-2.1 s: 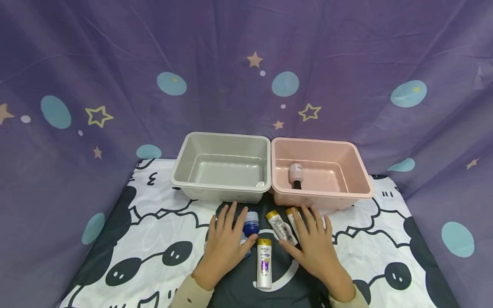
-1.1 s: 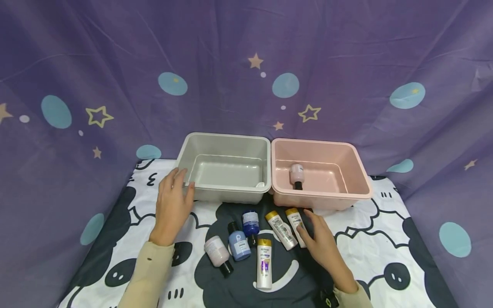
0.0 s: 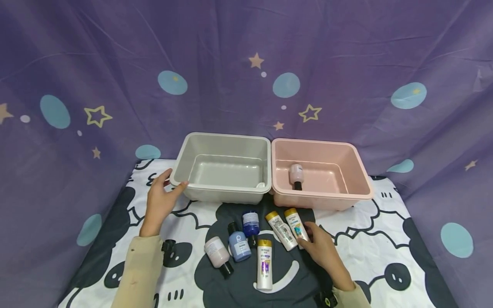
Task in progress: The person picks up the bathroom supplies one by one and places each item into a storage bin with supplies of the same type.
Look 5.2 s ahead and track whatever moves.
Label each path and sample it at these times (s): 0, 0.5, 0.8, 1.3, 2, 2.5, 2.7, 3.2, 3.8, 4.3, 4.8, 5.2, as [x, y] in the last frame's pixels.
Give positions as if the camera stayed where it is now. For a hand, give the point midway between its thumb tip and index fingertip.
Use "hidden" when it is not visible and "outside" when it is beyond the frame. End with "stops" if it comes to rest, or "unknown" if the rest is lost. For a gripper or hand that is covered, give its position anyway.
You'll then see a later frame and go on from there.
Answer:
white gold-capped shampoo bottle with teal label: [297, 228] [297, 228] [298, 229] [294, 227] [278, 170] [243, 137] [237, 137] [237, 154] hidden hidden hidden hidden
right hand: [297, 231] [296, 232] [297, 231] [300, 221] [287, 166] [249, 132] [242, 131] [241, 139] [249, 139] [270, 165] [285, 198] [287, 215]

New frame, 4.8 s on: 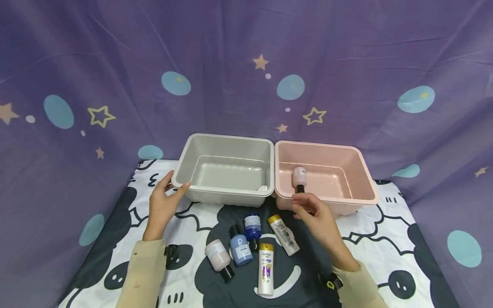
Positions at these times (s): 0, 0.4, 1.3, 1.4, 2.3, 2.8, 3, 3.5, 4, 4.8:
white gold-capped shampoo bottle with purple label: [283, 234] [283, 234] [283, 235] [283, 235] [282, 235] [281, 236] [281, 233] [284, 208] [270, 152] [237, 147]
right hand: [287, 202] [289, 219] [282, 238] [281, 239] [281, 239] [283, 235] [285, 232] [292, 208] [278, 152] [240, 142]

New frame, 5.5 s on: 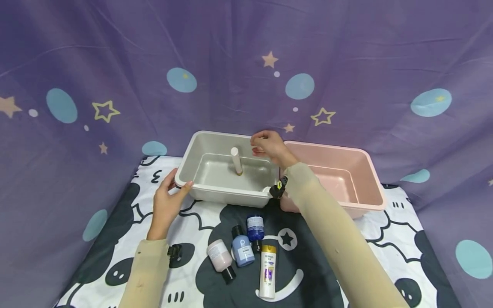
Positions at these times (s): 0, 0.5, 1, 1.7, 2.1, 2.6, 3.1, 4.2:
white gold-capped shampoo bottle with purple label: [236, 161] [224, 175] stops
right hand: [246, 141] [262, 160] [277, 209] [270, 240] [266, 245] [261, 245] [258, 247] [271, 244]

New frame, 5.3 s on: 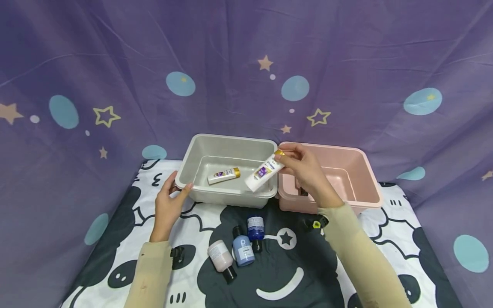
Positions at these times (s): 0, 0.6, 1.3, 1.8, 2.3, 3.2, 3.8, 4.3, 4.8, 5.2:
white gold-capped shampoo bottle with purple label: [264, 171] [243, 147] [238, 163] [246, 168] stops
left hand: [178, 176] [177, 177] [177, 176] [177, 176] [178, 176] [178, 176] [176, 180] [187, 201] [206, 221] [211, 237]
right hand: [272, 153] [249, 132] [247, 137] [251, 138] [266, 145] [293, 174] [312, 191] [328, 198] [358, 196] [372, 194]

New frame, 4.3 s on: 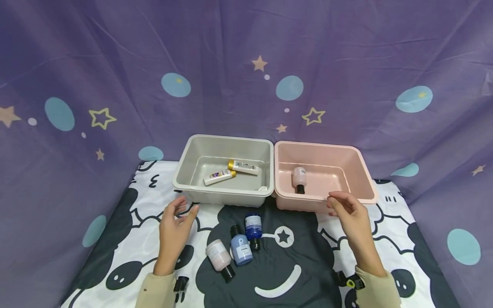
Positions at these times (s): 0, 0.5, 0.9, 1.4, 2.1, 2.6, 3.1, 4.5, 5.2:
pale pink bottle with black cap: [220, 259] [220, 259] [221, 260] [221, 259] [223, 258] [226, 250] [247, 223] [318, 155] [329, 185]
left hand: [184, 201] [203, 221] [209, 237] [211, 245] [215, 244] [216, 234] [236, 208] [309, 146] [301, 147]
right hand: [324, 195] [353, 193] [367, 192] stops

